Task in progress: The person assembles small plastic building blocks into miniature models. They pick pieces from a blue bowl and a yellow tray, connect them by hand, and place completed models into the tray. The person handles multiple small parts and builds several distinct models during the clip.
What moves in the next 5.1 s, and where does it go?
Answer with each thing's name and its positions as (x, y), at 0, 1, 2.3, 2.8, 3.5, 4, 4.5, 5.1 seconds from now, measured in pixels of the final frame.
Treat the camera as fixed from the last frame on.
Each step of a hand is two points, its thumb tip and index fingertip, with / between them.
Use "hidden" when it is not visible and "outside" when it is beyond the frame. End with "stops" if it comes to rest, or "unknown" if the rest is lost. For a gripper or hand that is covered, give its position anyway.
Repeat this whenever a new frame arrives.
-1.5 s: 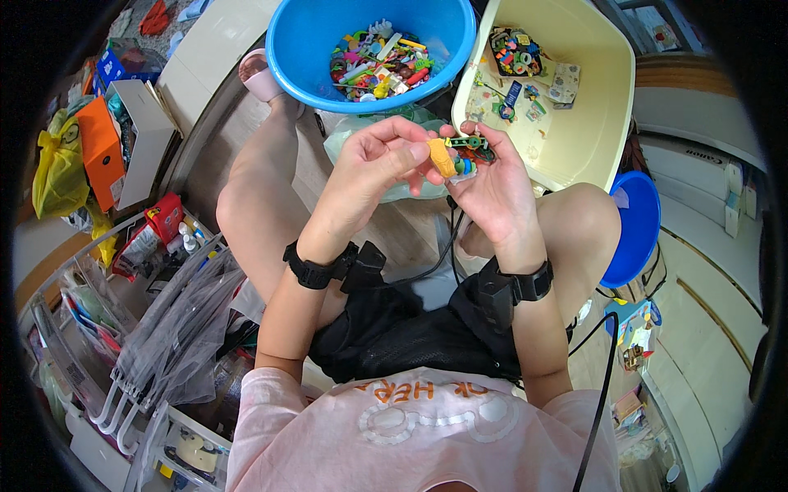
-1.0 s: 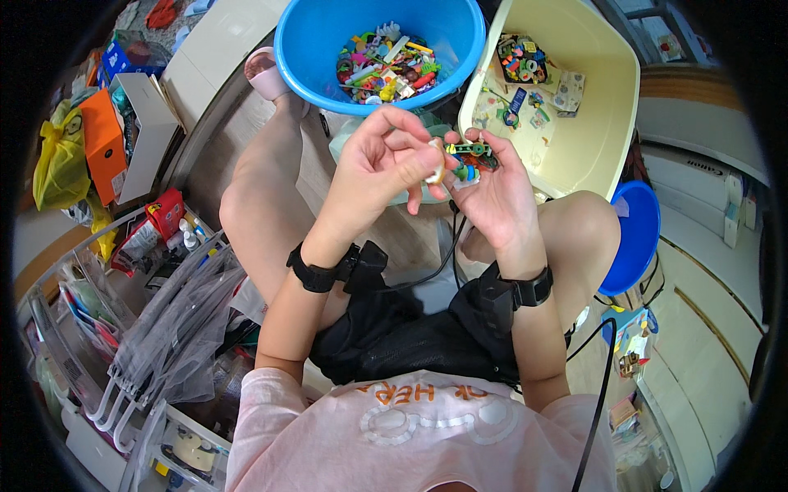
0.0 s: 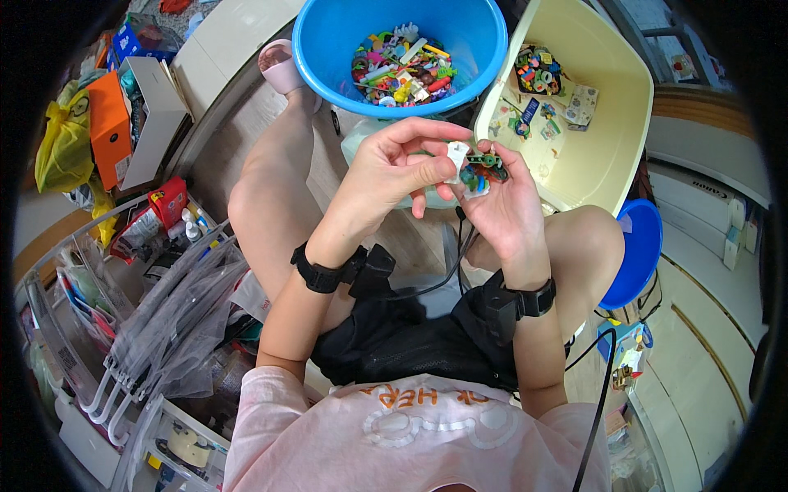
flat orange and white piece: (457, 156) (478, 190) (483, 194) (507, 198) (567, 207) (542, 198) (516, 190) (518, 192)
long green building plate: (484, 159) (486, 158) (489, 159) (518, 169) (584, 181) (554, 168) (524, 158) (529, 161)
small yellow-green patterned piece: hidden (457, 159) (453, 153) (489, 132) (494, 108) (497, 92) stops
curved blue piece: (481, 183) (482, 182) (488, 184) (512, 190) (573, 200) (547, 190) (521, 181) (523, 184)
dark green ring piece: (499, 173) (501, 172) (508, 174) (531, 185) (588, 199) (566, 186) (539, 176) (542, 178)
left hand: (452, 164)/(461, 134) (456, 166)/(462, 145) (456, 151)/(455, 146) (529, 130)/(522, 127) (621, 118)/(606, 118) (520, 145)/(514, 148) (461, 173)/(448, 163) (504, 164)/(517, 148)
right hand: (501, 145)/(486, 151) (504, 142)/(486, 143) (511, 146)/(494, 147) (534, 158)/(521, 158) (593, 176)/(585, 173) (569, 161)/(561, 160) (540, 149)/(529, 149) (547, 152)/(529, 147)

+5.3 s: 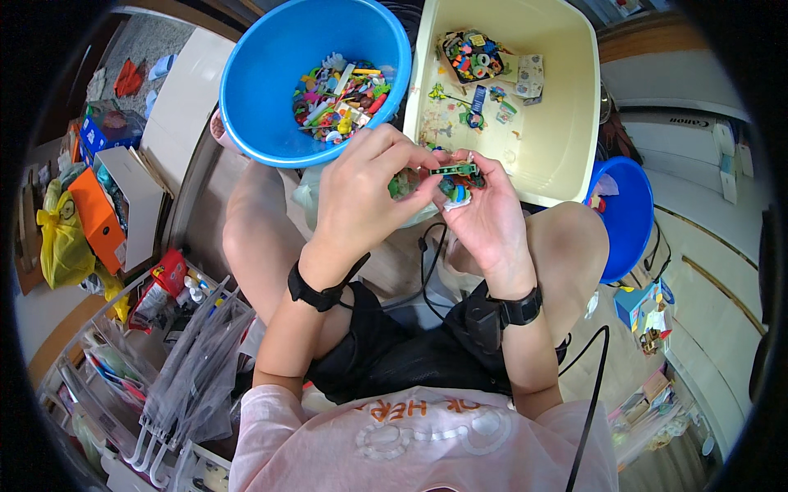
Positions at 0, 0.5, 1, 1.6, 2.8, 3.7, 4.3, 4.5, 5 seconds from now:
flat orange and white piece: (457, 203) (477, 199) (475, 198) (473, 199) (511, 195) (502, 194) (495, 193) (488, 193) (426, 190)
long green building plate: (453, 170) (455, 175) (462, 166) (455, 166) (459, 131) stops
curved blue piece: (461, 193) (481, 190) (482, 189) (481, 190) (517, 188) (496, 182) (497, 154) (488, 161) (310, 99)
dark green ring piece: (478, 181) (502, 181) (501, 178) (499, 178) (534, 179) (518, 176) (517, 173) (511, 172) (445, 164)
green puzzle piece marked 4: hidden hidden hidden hidden hidden hidden (499, 183) (496, 183) (425, 173)
left hand: (429, 178)/(428, 163) (453, 185)/(459, 169) (454, 186)/(468, 169) (452, 184)/(462, 174) (508, 174)/(511, 152) (498, 188)/(502, 173) (470, 138)/(469, 140) (461, 140)/(460, 143) (297, 111)/(301, 111)
right hand: (481, 153)/(460, 154) (503, 152)/(482, 150) (503, 151)/(483, 148) (499, 150)/(482, 148) (540, 157)/(526, 154) (527, 153)/(508, 148) (525, 151)/(511, 149) (517, 149)/(504, 147) (449, 137)/(430, 141)

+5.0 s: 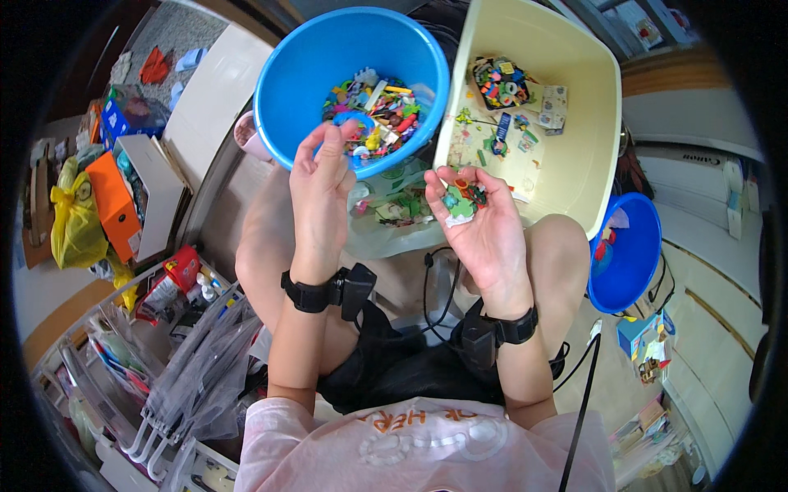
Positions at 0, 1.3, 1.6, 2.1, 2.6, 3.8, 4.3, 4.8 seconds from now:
flat orange and white piece: (459, 220) hidden hidden hidden (502, 225) (509, 217) (497, 214) (425, 210)
dark green ring piece: (479, 197) (412, 197) (410, 192) (409, 185) hidden hidden hidden hidden
small flat orange piece: hidden (442, 200) (438, 197) (422, 199) (465, 110) stops
small turquoise round piece: hidden hidden hidden hidden hidden (505, 192) (487, 185) (362, 146)
green puzzle piece marked 4: (459, 204) hidden (415, 211) (436, 203) (506, 208) (513, 200) (500, 197) (424, 190)
left hand: (344, 131)/(344, 129) (395, 211)/(389, 203) (399, 205)/(389, 191) (389, 194)/(397, 183) (512, 88)/(503, 78) (490, 199)/(499, 182) (485, 198)/(481, 166) (366, 162)/(357, 140)
right hand: (484, 171)/(467, 174) (419, 168)/(397, 171) (436, 167)/(411, 169) (459, 169)/(433, 172) (527, 184)/(514, 184) (539, 181)/(526, 169) (530, 175)/(514, 164) (455, 159)/(429, 156)

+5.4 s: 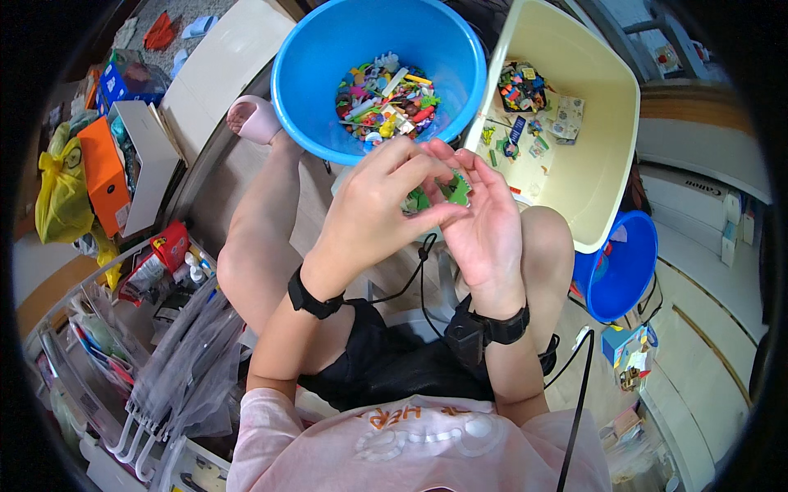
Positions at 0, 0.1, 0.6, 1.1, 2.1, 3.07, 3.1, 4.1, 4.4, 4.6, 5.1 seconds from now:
flat orange and white piece: (482, 214) (484, 215) (498, 220) hidden hidden hidden hidden hidden hidden hidden hidden
green puzzle piece marked 4: (458, 189) (467, 189) (496, 191) (505, 198) (484, 228) (490, 223) (490, 223) (487, 219) (483, 222) (478, 225) (433, 234)
tiny dark green round piece: hidden hidden hidden hidden (472, 208) hidden hidden (415, 243) hidden hidden hidden
left hand: (454, 208)/(445, 178) (467, 214)/(455, 184) (486, 215)/(478, 201) (489, 215)/(492, 205) (463, 255)/(472, 245) (465, 232)/(471, 215) (466, 235)/(470, 217) (407, 251)/(408, 234) (425, 245)/(418, 223) (465, 247)/(457, 227) (400, 232)/(404, 224)
right hand: (486, 161)/(456, 152) (497, 163)/(465, 153) (534, 175)/(505, 159) (526, 176)/(512, 165) (498, 180)/(477, 178) (502, 181)/(476, 178) (502, 180)/(475, 176) (503, 177)/(483, 178) (500, 179)/(477, 178) (489, 182)/(463, 179) (475, 184)/(446, 180)

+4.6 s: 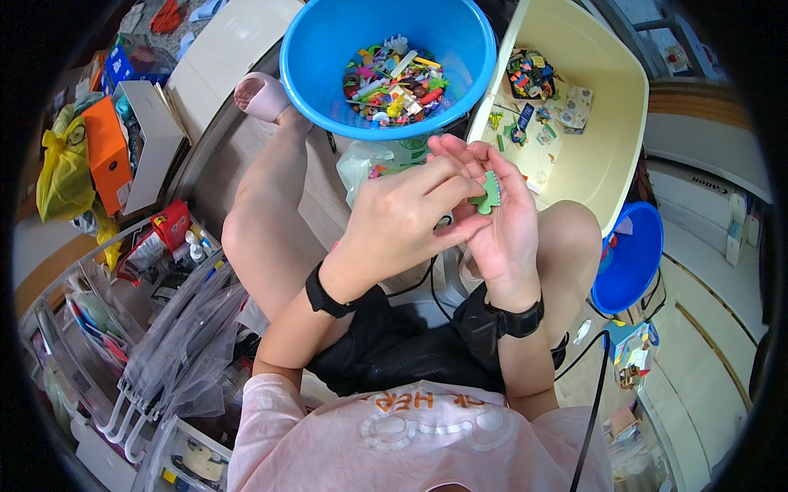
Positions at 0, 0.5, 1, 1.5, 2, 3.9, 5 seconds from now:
green puzzle piece marked 4: (488, 193) (442, 198) (390, 196) (397, 196) (399, 198) (621, 174) hidden
left hand: (474, 216)/(466, 194) (408, 195)/(413, 185) (371, 194)/(368, 187) (377, 194)/(371, 189) (381, 194)/(375, 188) (476, 186)/(489, 175) (485, 190)/(490, 180)
right hand: (499, 152)/(473, 146) (485, 154)/(456, 147) (422, 187)/(409, 191) (435, 179)/(428, 180) (425, 178)/(429, 179) (635, 172)/(623, 164) (522, 135)/(521, 132)

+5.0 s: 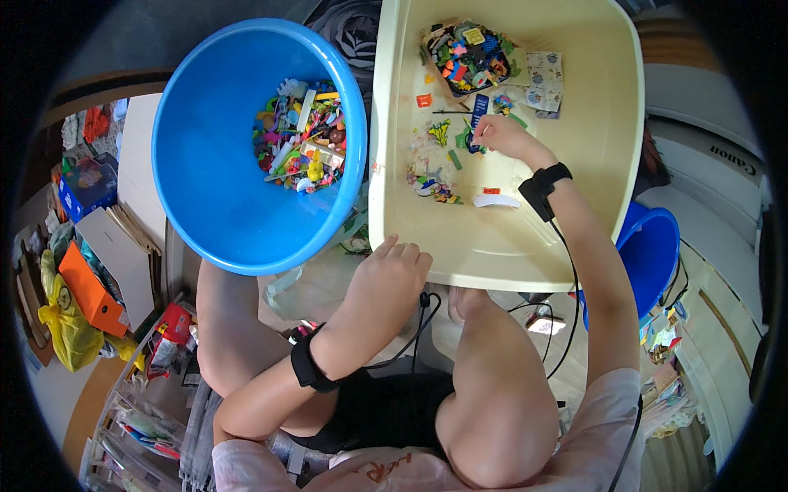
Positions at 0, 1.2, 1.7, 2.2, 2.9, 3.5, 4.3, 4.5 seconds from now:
right hand: (480, 142)/(479, 136) (431, 151)/(426, 142) (424, 158)/(415, 151) (421, 187)/(413, 176) (444, 168)/(432, 159) (445, 163)/(433, 154) (441, 178)/(436, 172) (435, 165)/(425, 156)

